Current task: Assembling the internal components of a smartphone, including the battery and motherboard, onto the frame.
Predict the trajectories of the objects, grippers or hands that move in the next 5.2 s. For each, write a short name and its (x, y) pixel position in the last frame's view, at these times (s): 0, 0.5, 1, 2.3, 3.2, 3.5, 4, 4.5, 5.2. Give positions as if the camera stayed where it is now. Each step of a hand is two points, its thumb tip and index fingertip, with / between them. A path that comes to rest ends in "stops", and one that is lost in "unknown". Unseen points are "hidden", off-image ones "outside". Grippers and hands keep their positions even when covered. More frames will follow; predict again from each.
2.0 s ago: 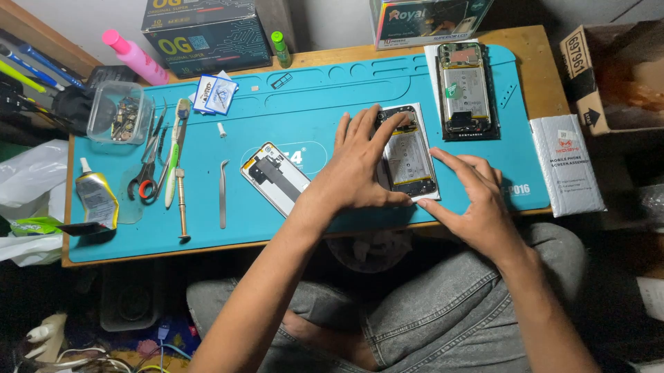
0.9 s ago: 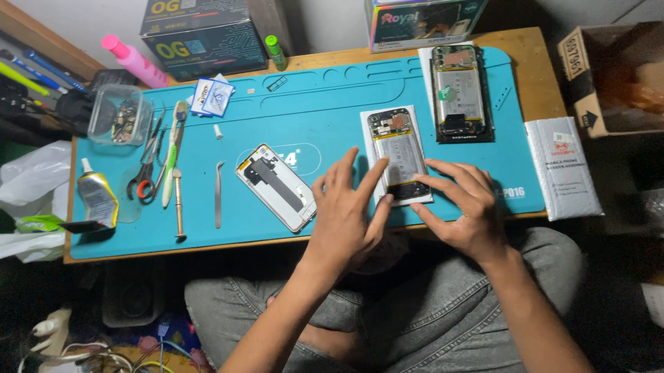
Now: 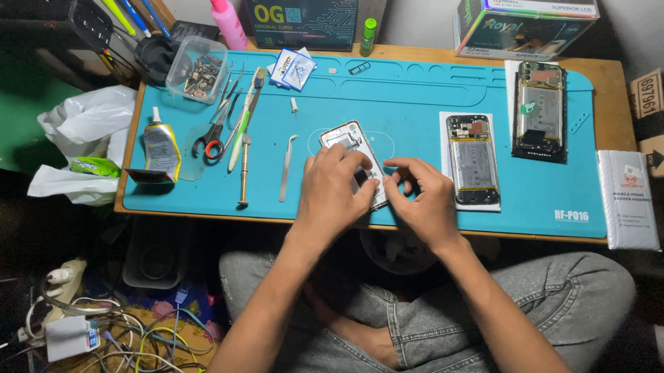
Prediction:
open phone frame with battery and motherboard: (473, 160) (473, 160) (473, 160) (473, 160) (465, 158) (462, 158) (490, 163) (592, 250) (600, 260)
small thin metal bracket: hidden hidden (387, 153) (398, 178) (424, 190) (407, 179) (379, 179) (380, 243) (346, 259)
left hand: (373, 183)/(367, 168) (361, 163)/(358, 167) (377, 181)/(374, 173) (386, 176)/(401, 161) (399, 187)/(407, 184) (393, 194)/(393, 188) (381, 203)/(386, 194) (383, 269)/(389, 254) (349, 272)/(349, 249)
right hand: (386, 177)/(385, 167) (387, 177)/(386, 166) (419, 161)/(408, 147) (412, 183)/(409, 184) (457, 172)/(491, 155) (454, 171)/(491, 156) (487, 175)/(498, 155) (597, 290)/(622, 235) (588, 305)/(623, 257)

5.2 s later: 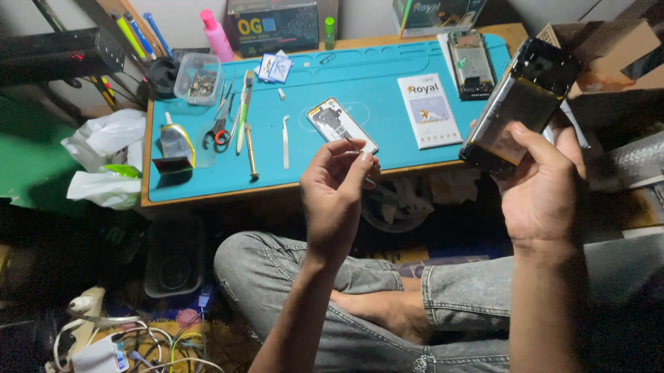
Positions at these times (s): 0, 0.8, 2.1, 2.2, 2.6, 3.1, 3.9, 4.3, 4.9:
open phone frame with battery and motherboard: (519, 109) (426, 114) (429, 99) (424, 101) (416, 118) (415, 115) (419, 113) (420, 113) (409, 130)
small thin metal bracket: (363, 152) (379, 119) (417, 107) (416, 106) (415, 102) (412, 106) (406, 114) (407, 112) hidden
left hand: (367, 159)/(364, 146) (367, 123)/(360, 123) (400, 115)/(406, 109) (399, 114)/(404, 107) (398, 109)/(401, 103) (400, 109)/(401, 102) (399, 113)/(393, 107) (402, 114)/(395, 108) (372, 124)/(365, 118)
right hand: (518, 133)/(530, 103) (429, 124)/(433, 107) (418, 115)/(416, 91) (418, 110)/(440, 67) (420, 121)/(416, 105) (422, 117)/(416, 104) (423, 111)/(414, 109) (425, 108)/(414, 106) (418, 113)/(409, 112)

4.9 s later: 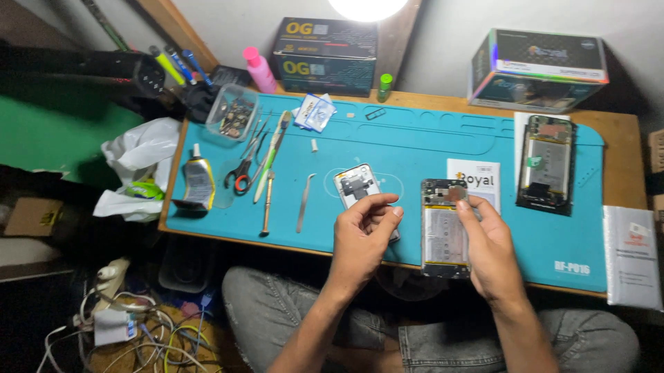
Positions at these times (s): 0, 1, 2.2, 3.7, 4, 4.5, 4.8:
open phone frame with battery and motherboard: (445, 228) (459, 215) (458, 217) (449, 218) (455, 216) (444, 219) (444, 218)
slim gold screwdriver: (268, 204) (353, 227) (367, 236) (416, 236) (417, 236) (416, 245) (418, 243)
left hand: (402, 213)/(398, 200) (351, 235)/(357, 221) (364, 242)/(371, 233) (414, 242)/(418, 230) (414, 243)/(421, 232) (413, 253)/(423, 243) (414, 251)/(424, 241)
right hand: (466, 205)/(458, 196) (479, 215)/(474, 190) (472, 216)/(492, 185) (440, 220)/(440, 217) (438, 221)/(439, 217) (453, 221)/(446, 214) (454, 221)/(447, 212)

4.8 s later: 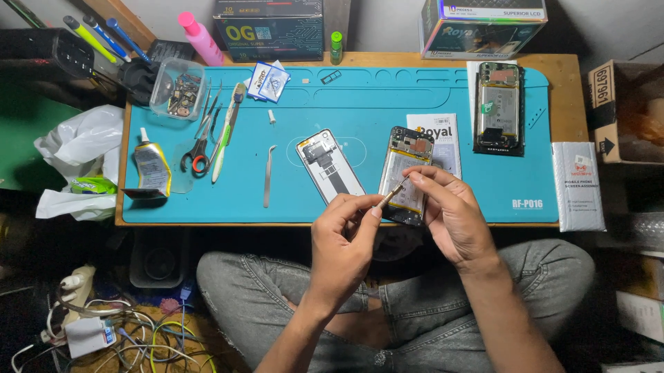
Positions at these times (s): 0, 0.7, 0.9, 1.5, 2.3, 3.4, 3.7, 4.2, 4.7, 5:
open phone frame with battery and motherboard: (407, 175) (428, 183) (431, 185) (425, 184) (450, 179) (464, 187) (436, 180) (419, 178) (410, 174) (418, 175)
slim gold screwdriver: (382, 203) (384, 206) (391, 204) (390, 202) (427, 189) (442, 193) (415, 185) (398, 182) (386, 183) (396, 178)
left hand: (377, 211)/(386, 199) (389, 204)/(394, 196) (396, 202)/(402, 195) (395, 200)/(399, 192) (424, 192)/(425, 190) (438, 192)/(438, 197) (410, 184)/(415, 190) (395, 184)/(399, 184) (397, 179)/(380, 166) (390, 178)/(398, 178)
right hand: (416, 176)/(408, 169) (443, 165)/(439, 154) (443, 169)/(439, 159) (437, 171)/(436, 159) (463, 170)/(460, 159) (479, 178)/(475, 165) (449, 172)/(445, 160) (432, 168)/(429, 156) (420, 165)/(415, 156) (432, 159)/(432, 142)

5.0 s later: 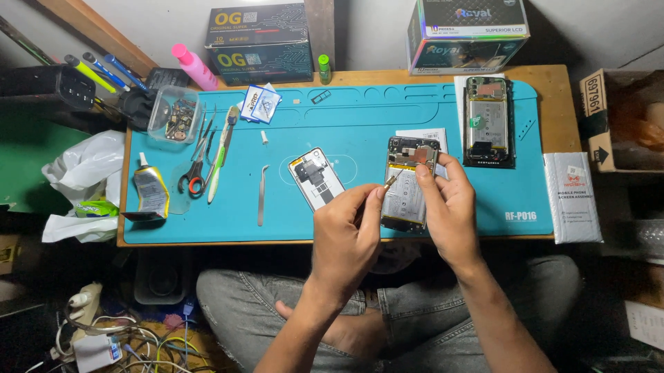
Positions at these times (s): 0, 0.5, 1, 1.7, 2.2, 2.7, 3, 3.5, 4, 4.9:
open phone frame with battery and motherboard: (410, 183) (403, 186) (399, 186) (400, 186) (407, 187) (407, 190) (408, 194) stops
slim gold screwdriver: (385, 189) (374, 203) (373, 205) (377, 210) (368, 208) (371, 209) (374, 209) (375, 209) (376, 210) (378, 205)
left hand: (379, 189)/(387, 188) (382, 205)/(381, 194) (378, 208)/(378, 199) (382, 210)/(383, 202) (373, 206)/(377, 198) (377, 207)/(381, 197) (380, 208)/(382, 198) (381, 208)/(383, 198) (383, 206)/(385, 196) (385, 201)/(390, 192)
right hand: (422, 169)/(422, 152) (402, 188)/(395, 185) (403, 187)/(399, 184) (411, 185)/(403, 180) (408, 191)/(450, 130) (420, 183)/(430, 146) (433, 176)/(429, 153) (433, 179)/(427, 158) (427, 182)/(423, 159) (424, 181)/(423, 159)

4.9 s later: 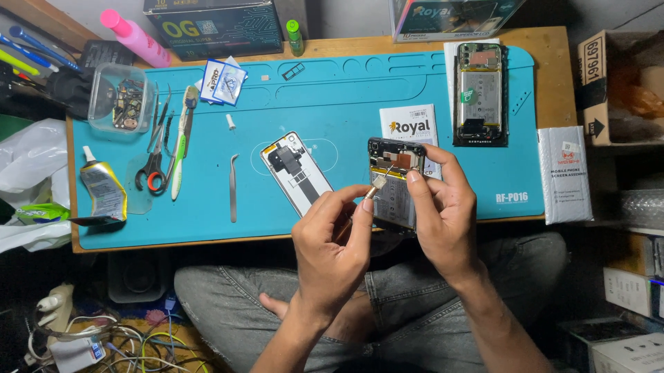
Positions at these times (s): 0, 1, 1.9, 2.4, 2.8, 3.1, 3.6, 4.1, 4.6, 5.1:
open phone frame with battery and motherboard: (396, 185) (396, 189) (390, 191) (384, 192) (385, 190) (381, 187) (376, 182) (372, 177) (374, 176) (385, 181)
slim gold screwdriver: (361, 203) (356, 207) (352, 207) (350, 206) (355, 200) (355, 195) (352, 184) (343, 192) (342, 191) (313, 197)
left hand: (369, 199)/(375, 187) (365, 208)/(367, 192) (303, 205)/(303, 202) (355, 211)/(358, 199) (351, 208)/(356, 196) (347, 212)/(356, 194) (344, 189)/(345, 200) (356, 198)/(339, 185) (349, 191)/(341, 187) (314, 205)/(310, 167)
right hand: (413, 170)/(411, 143) (410, 186)/(417, 146) (400, 175)/(407, 143) (389, 183)/(400, 145) (390, 183)/(400, 144) (385, 186)/(389, 152) (385, 181)/(382, 149) (381, 178)/(380, 144) (383, 176)/(380, 142) (390, 169)/(399, 133)

